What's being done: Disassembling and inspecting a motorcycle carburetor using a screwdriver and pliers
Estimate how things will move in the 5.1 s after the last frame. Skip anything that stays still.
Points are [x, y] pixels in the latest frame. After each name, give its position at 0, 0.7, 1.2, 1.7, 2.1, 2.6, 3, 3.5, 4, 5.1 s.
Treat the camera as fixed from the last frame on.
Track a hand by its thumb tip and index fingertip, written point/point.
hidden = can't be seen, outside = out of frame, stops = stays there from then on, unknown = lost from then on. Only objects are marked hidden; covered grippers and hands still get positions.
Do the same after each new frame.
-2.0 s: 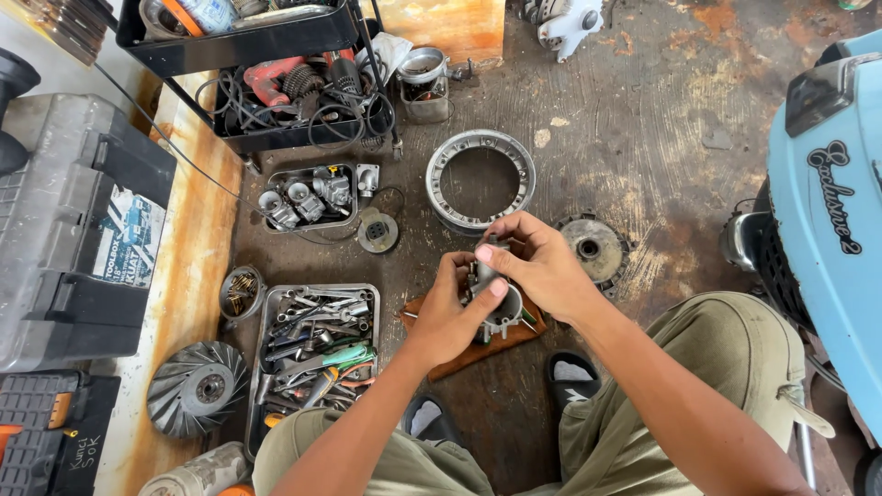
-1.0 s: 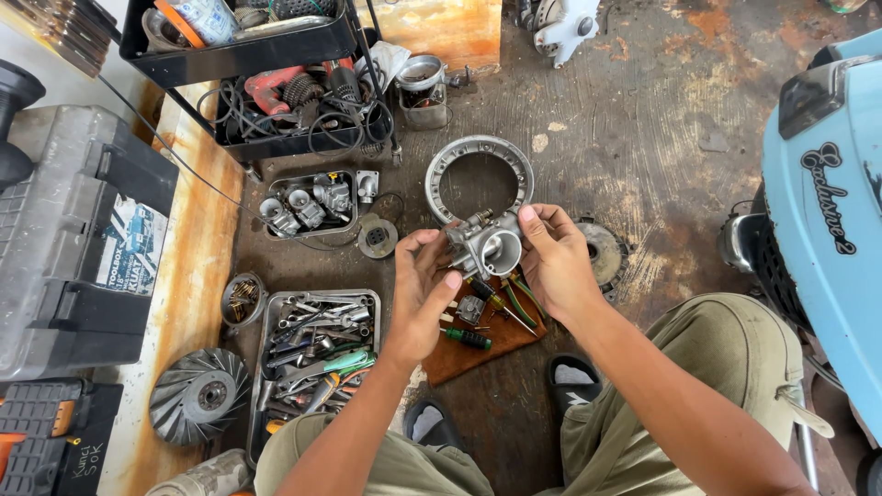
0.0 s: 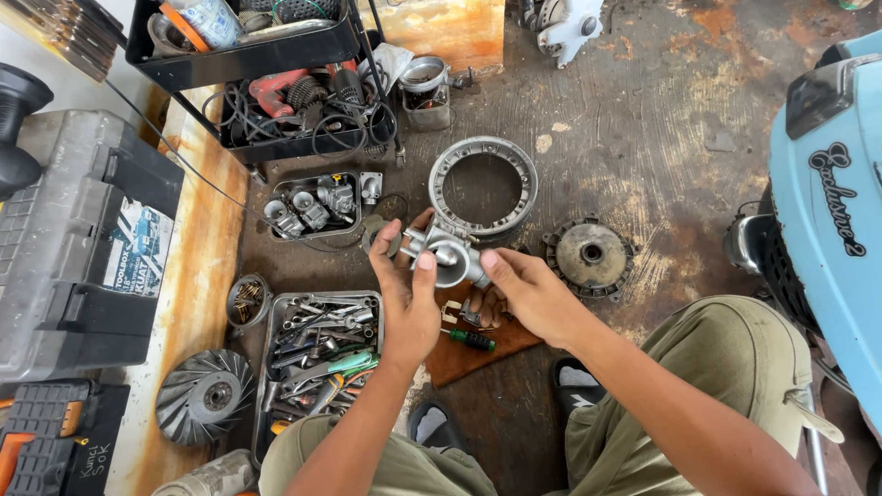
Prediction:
silver carburetor body: [444, 256] [429, 259] [428, 263] stops
round carburetor top cap: [485, 271] [474, 274] [470, 275] [465, 283] [473, 280] [469, 281] stops
left hand: [423, 260]/[396, 228] [401, 252]/[384, 235] [403, 253]/[391, 239] [403, 254]/[391, 244] [407, 256]/[397, 243] [405, 254]/[387, 243] [408, 252]/[387, 241] [402, 255]/[387, 243] stops
right hand: [491, 254]/[468, 265] [472, 273]/[469, 286] [458, 286]/[468, 259] [456, 296]/[465, 268] [455, 289]/[471, 272] [474, 260]/[460, 286] [457, 297]/[466, 263] [456, 295]/[468, 260] [459, 287]/[461, 275] [455, 301]/[462, 258]

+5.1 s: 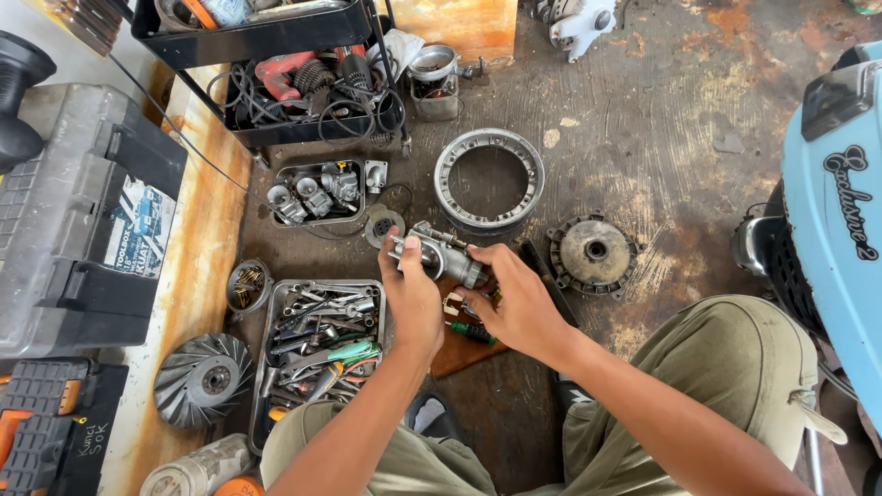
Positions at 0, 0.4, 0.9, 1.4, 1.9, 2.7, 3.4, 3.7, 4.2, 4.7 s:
silver carburetor body: [436, 255] [437, 257] [412, 249] [409, 246] [406, 241] [393, 235] [395, 238] [400, 240] [397, 241] [409, 243]
round carburetor top cap: [474, 273] [478, 269] [485, 264] [507, 266] [571, 216] [508, 289] hidden hidden hidden [498, 320]
metal coil spring: hidden hidden [461, 259] [470, 257] [488, 200] [477, 311] [470, 315] [467, 317] stops
green-handled screwdriver: [469, 331] [469, 331] [469, 331] [469, 331] [469, 331] [469, 331] [469, 331] [457, 320] [446, 336] [452, 341]
left hand: [406, 240]/[393, 229] [408, 239]/[396, 230] [371, 225]/[380, 231] [366, 226]/[378, 241] [362, 217]/[372, 228] [334, 217]/[355, 229] [342, 219]/[361, 230] [347, 219]/[367, 230] [344, 220]/[365, 230] [366, 218]/[381, 232]
right hand: [463, 291]/[472, 247] [469, 282]/[473, 266] [471, 279]/[474, 242] [488, 273]/[485, 249] [549, 209]/[547, 204] [493, 297]/[505, 285] [469, 321]/[490, 306] [481, 339]/[488, 322] [470, 340]/[476, 322] [495, 332]/[504, 312]

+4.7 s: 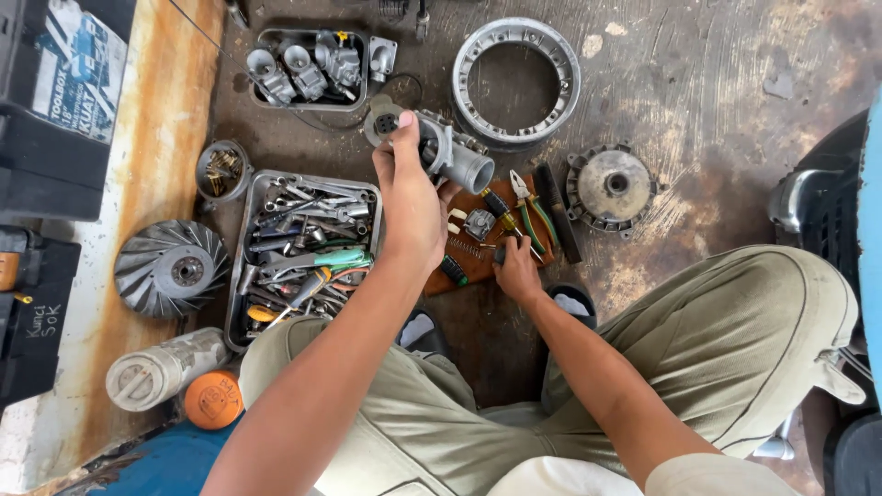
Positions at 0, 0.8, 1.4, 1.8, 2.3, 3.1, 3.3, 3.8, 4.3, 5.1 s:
silver carburetor body: [446, 154] [473, 164] [492, 175] [488, 176] [473, 170] [463, 165] [465, 164] [467, 165] [461, 163] [460, 153]
cylindrical throttle slide with needle: hidden hidden hidden hidden [544, 190] [598, 162] [600, 161] [600, 161] [617, 185] [519, 190]
left hand: [402, 113]/[410, 136] [420, 119]/[462, 151] [441, 143]/[478, 160] [437, 147]/[472, 161] [427, 128]/[436, 152] [413, 123]/[450, 153] [417, 123]/[456, 152] [418, 122]/[469, 143] [412, 123]/[464, 139] [406, 110]/[448, 135]
right hand: [495, 266]/[508, 248] [504, 226]/[509, 193] [504, 206]/[511, 207] [501, 213]/[518, 217] [517, 210]/[524, 212] [605, 167]/[603, 157] [608, 162]/[591, 154] [609, 163]/[584, 161] [575, 198]/[630, 199] [508, 197]/[509, 171]

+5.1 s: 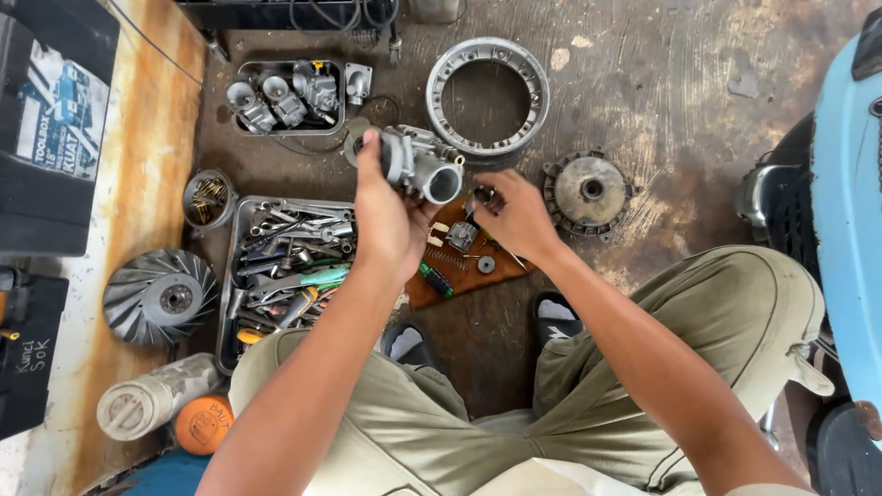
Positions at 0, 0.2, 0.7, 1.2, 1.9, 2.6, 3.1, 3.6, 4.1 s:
silver carburetor body: [420, 164] [419, 164] [410, 165] [402, 172] [419, 177] [444, 179] [457, 186] stops
cylindrical throttle slide with needle: [484, 197] [477, 226] [453, 267] [453, 269] [457, 277] stops
left hand: [361, 125]/[408, 147] [365, 125]/[406, 151] [352, 123]/[398, 151] [340, 132]/[389, 158] [366, 129]/[412, 155] [391, 136]/[434, 150] [396, 139]/[459, 164] [398, 134]/[464, 172] [406, 133]/[466, 170]
right hand: [478, 203]/[477, 178] [471, 235]/[470, 217] [453, 278]/[460, 263] [457, 282]/[463, 274] [460, 181]/[458, 173] [474, 209]/[475, 188] [480, 219]/[476, 203] [487, 217]/[469, 198] [489, 211]/[465, 189]

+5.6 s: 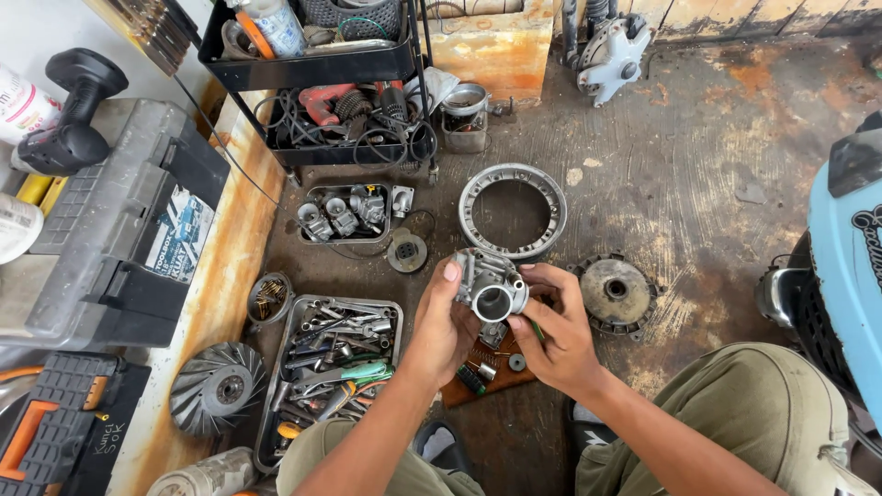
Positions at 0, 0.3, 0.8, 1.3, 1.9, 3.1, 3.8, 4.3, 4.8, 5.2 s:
silver carburetor body: [489, 287] [470, 279] [474, 280] [473, 284] [474, 292] [455, 257] [450, 261] [454, 259] [452, 253] [463, 255]
dark wire brush: hidden hidden hidden hidden hidden [556, 315] [545, 304] [545, 205] [544, 255] [527, 254]
left hand: [449, 264]/[471, 255] [431, 262]/[454, 249] [435, 269]/[444, 241] [437, 269]/[450, 235] [443, 293]/[460, 236] [446, 250]/[438, 230] [409, 228]/[443, 220] [402, 231]/[464, 207] [411, 247]/[442, 201] [429, 241]/[462, 207]
right hand: [511, 314]/[502, 295] [556, 287]/[535, 306] [552, 289]/[534, 275] [545, 293]/[532, 279] [542, 295]/[534, 277] [543, 266]/[549, 262] [555, 335]/[569, 321] [561, 242]/[555, 238] [538, 299]/[536, 260] [513, 305]/[529, 264]

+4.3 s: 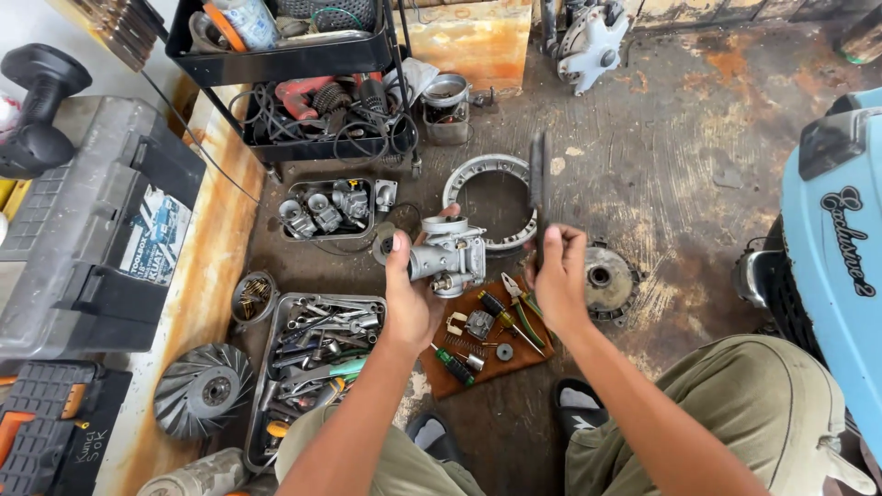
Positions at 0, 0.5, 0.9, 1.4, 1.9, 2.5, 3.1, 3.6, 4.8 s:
dark wire brush: [537, 197] [540, 250] [522, 250] [530, 256] [547, 241] [530, 251] [550, 291] [529, 259] [519, 270]
left hand: [394, 229]/[456, 203] [404, 245]/[433, 197] [422, 240]/[454, 202] [417, 254]/[440, 216] [382, 241]/[452, 271] [415, 244]/[460, 223] [435, 244]/[462, 251] [392, 230]/[435, 222] [460, 256]/[446, 225]
right hand: [555, 234]/[548, 230] [534, 294]/[530, 254] [509, 300]/[523, 259] [525, 296]/[531, 255] [538, 283]/[544, 229] [535, 290]/[537, 241] [521, 286]/[517, 249] [530, 288]/[536, 247] [510, 298]/[519, 255]

